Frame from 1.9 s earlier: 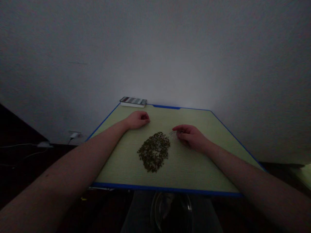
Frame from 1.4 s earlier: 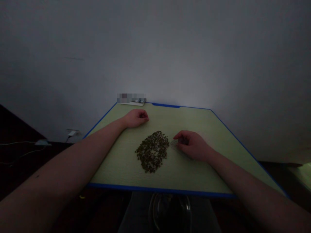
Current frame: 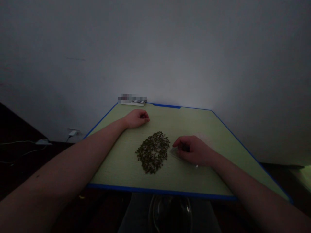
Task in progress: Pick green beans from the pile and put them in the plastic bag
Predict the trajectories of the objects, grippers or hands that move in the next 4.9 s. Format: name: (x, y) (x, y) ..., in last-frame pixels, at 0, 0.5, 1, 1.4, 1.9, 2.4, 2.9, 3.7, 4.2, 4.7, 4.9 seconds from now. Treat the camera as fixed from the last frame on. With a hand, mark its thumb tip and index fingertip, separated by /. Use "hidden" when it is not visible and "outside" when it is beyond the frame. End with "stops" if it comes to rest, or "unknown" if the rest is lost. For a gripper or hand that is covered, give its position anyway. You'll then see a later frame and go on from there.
clear plastic scraper: (178, 153) (178, 157) (177, 151) (177, 151) (179, 149) (183, 149) (182, 145) (185, 136) (200, 128) (179, 139) (179, 140)
right hand: (180, 152)/(174, 149) (180, 156)/(174, 153) (180, 150)/(175, 147) (179, 151)/(174, 147) (181, 149)/(176, 145) (186, 147)/(182, 143) (185, 145)/(180, 142) (186, 135)/(184, 131) (202, 128)/(200, 125) (184, 141)/(177, 134) (183, 141)/(176, 135)

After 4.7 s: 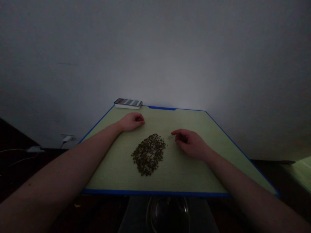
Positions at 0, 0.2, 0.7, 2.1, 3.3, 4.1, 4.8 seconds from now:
clear plastic scraper: (174, 140) (174, 142) (174, 145) (175, 141) (172, 151) stops
right hand: (179, 142)/(171, 135) (178, 142)/(171, 137) (178, 146)/(170, 142) (181, 143)/(174, 138) (178, 151)/(168, 147) stops

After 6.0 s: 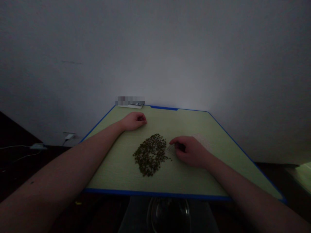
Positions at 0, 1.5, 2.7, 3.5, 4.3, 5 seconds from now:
clear plastic scraper: (173, 150) (178, 145) (190, 136) (158, 129) (175, 145) (177, 151)
right hand: (179, 151)/(169, 146) (182, 147)/(175, 142) (192, 137)/(188, 133) (163, 128)/(154, 129) (179, 144)/(171, 141) (182, 150)/(174, 147)

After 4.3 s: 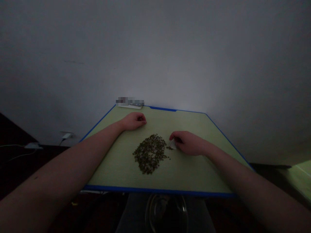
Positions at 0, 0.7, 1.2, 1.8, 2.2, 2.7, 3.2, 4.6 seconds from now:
clear plastic scraper: (173, 144) (175, 151) (181, 154) (174, 151) (177, 148) (176, 142) (172, 144) (170, 148)
right hand: (178, 144)/(170, 141) (180, 149)/(172, 146) (186, 153)/(178, 150) (179, 150)/(172, 147) (182, 149)/(176, 145) (182, 141)/(174, 138) (176, 145)/(168, 143) (175, 148)/(167, 146)

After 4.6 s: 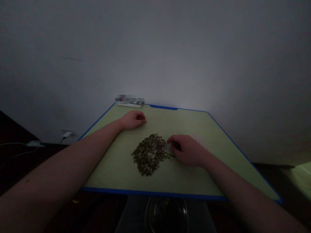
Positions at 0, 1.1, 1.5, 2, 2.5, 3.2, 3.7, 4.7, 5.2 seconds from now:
clear plastic scraper: (171, 148) (178, 140) (173, 142) (169, 149) (172, 154) (172, 155) (173, 158) (169, 150) (173, 156)
small bunch of green beans: hidden hidden hidden (168, 155) (169, 159) (169, 161) (170, 163) stops
right hand: (175, 148)/(167, 146) (181, 138)/(176, 134) (179, 141)/(170, 139) (175, 148)/(165, 145) (177, 152)/(167, 151) (178, 154)/(168, 152) (178, 156)/(169, 154) (174, 148)/(164, 145) (180, 155)/(171, 153)

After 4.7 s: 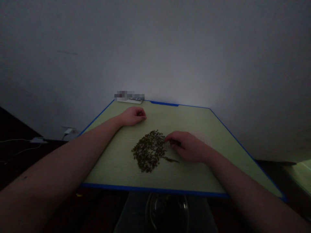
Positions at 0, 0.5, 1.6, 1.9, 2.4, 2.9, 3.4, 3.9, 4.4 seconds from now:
clear plastic scraper: (170, 146) (174, 153) (171, 152) (168, 151) (170, 156) (170, 156) (168, 152) (169, 157) (167, 163)
small bunch of green beans: (171, 160) (171, 160) (171, 160) (171, 160) (170, 162) (170, 163) (170, 163) (170, 164) (168, 170)
right hand: (175, 145)/(165, 142) (181, 152)/(172, 150) (177, 150)/(167, 147) (175, 150)/(165, 148) (178, 154)/(167, 152) (177, 154)/(166, 154) (176, 151)/(166, 149) (176, 155)/(165, 153) (174, 160)/(162, 159)

